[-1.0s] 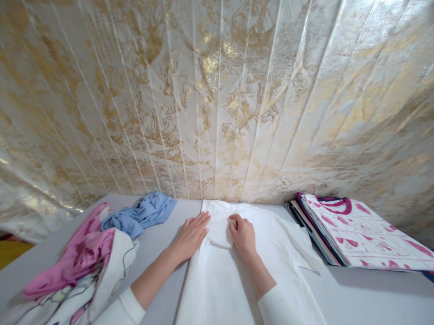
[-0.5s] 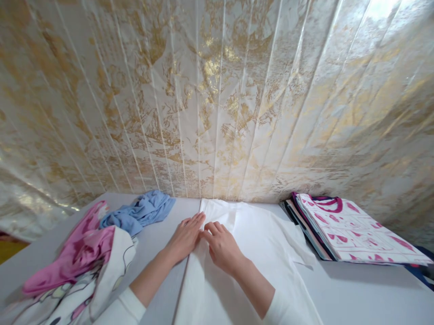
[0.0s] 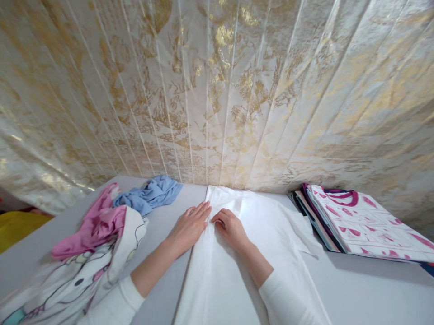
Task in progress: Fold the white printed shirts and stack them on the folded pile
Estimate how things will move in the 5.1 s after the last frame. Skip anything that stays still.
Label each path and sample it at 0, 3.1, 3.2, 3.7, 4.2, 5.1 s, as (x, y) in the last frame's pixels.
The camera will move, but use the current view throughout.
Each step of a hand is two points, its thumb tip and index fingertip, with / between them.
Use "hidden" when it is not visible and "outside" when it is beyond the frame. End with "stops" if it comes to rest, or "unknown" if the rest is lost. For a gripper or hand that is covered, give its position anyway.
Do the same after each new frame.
right hand: (220, 222)/(213, 222) (221, 235)/(209, 219) (222, 232)/(213, 218) (223, 227)/(218, 226) (219, 223)/(216, 225) (216, 230)/(208, 231)

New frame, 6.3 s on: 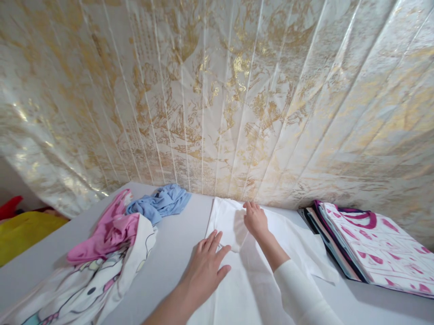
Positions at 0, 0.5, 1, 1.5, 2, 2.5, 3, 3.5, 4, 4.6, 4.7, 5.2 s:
left hand: (226, 265)/(231, 248) (231, 269)/(226, 245) (223, 272)/(221, 243) (209, 262)/(218, 244) (205, 255)/(219, 240) (206, 253)/(217, 239) (206, 252)/(219, 242) (205, 253)/(218, 240) (206, 251)/(217, 242) (206, 253)/(218, 241) (206, 254)/(219, 243) (205, 257)/(219, 242)
right hand: (246, 214)/(239, 209) (209, 214)/(212, 202) (211, 213)/(212, 201) (218, 236)/(218, 230) (224, 235)/(220, 231) (225, 243)/(218, 232) (227, 239)/(223, 239) (222, 239)/(220, 235) (224, 244)/(218, 239) (227, 240)/(218, 237) (226, 238)/(215, 234) (221, 239)/(213, 232)

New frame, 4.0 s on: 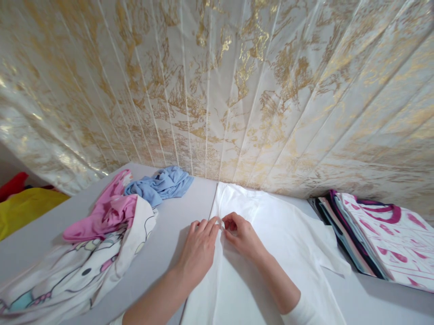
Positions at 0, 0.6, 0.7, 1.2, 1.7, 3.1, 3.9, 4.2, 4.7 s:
white T-shirt: (256, 251) (256, 250) (256, 251) (255, 252) (255, 249) (247, 250) (247, 242) stops
left hand: (208, 236)/(220, 228) (208, 238)/(222, 227) (208, 239)/(222, 228) (207, 242)/(222, 227) (207, 240)/(221, 230) (209, 258)/(214, 234) (234, 201)/(231, 190) (230, 200)/(227, 188) (231, 201)/(226, 188)
right hand: (228, 231)/(222, 225) (231, 227)/(221, 223) (230, 225)/(219, 219) (224, 224)/(216, 217) (222, 211)/(219, 199) (207, 210)/(208, 195) (242, 211)/(247, 198) (247, 207)/(255, 196) (263, 207)/(268, 197)

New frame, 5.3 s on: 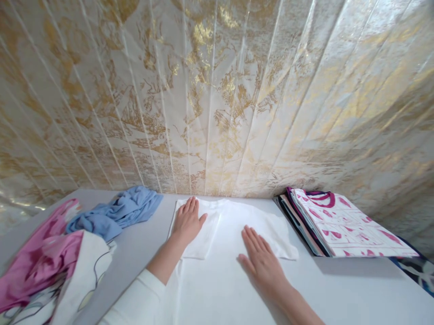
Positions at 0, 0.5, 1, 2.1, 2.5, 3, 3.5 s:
white T-shirt: (222, 257) (222, 257) (222, 260) (216, 265) (212, 261) (213, 258) (211, 255)
left hand: (204, 214)/(199, 202) (249, 252)/(248, 230) (280, 287)/(268, 251) (211, 227)/(209, 204) (213, 224)/(211, 201) (218, 224)/(212, 205) (203, 219)/(210, 213)
right hand: (239, 259)/(239, 234) (277, 230)/(283, 223) (283, 226)/(280, 223) (240, 222)/(230, 210) (241, 203)/(229, 199) (239, 203)/(236, 204) (231, 202)/(230, 203)

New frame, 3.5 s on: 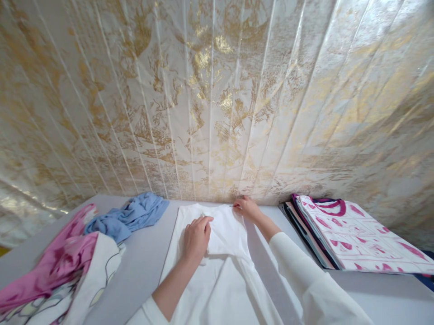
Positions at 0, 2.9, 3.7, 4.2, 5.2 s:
white T-shirt: (214, 262) (212, 299) (211, 280) (211, 285) (212, 309)
left hand: (206, 225)/(213, 219) (238, 266)/(246, 251) (204, 253)/(210, 236) outside outside
right hand: (235, 209)/(234, 209) outside (228, 241)/(230, 224) (231, 272)/(232, 244) outside

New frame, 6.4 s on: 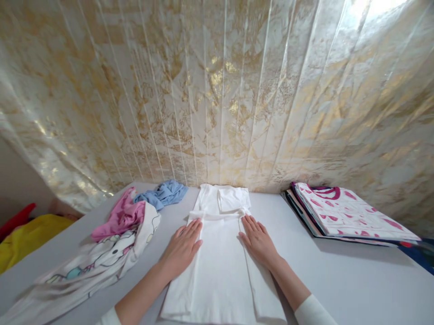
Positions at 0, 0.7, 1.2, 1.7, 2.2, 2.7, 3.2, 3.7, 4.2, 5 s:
white T-shirt: (222, 239) (220, 227) (218, 229) (219, 228) (219, 229) (218, 231) (222, 234) stops
left hand: (201, 240)/(206, 224) (192, 235)/(202, 229) (171, 283)/(178, 279) (175, 277)/(180, 279) (178, 282)/(179, 287) (185, 317)/(193, 270) unknown
right hand: (242, 232)/(241, 219) (225, 256)/(212, 252) (196, 273)/(190, 278) (201, 275)/(186, 274) (201, 281)/(185, 285) (210, 245)/(197, 240) (204, 202)/(206, 197) (188, 224)/(196, 208) (204, 213)/(203, 200) (213, 270)/(201, 249)

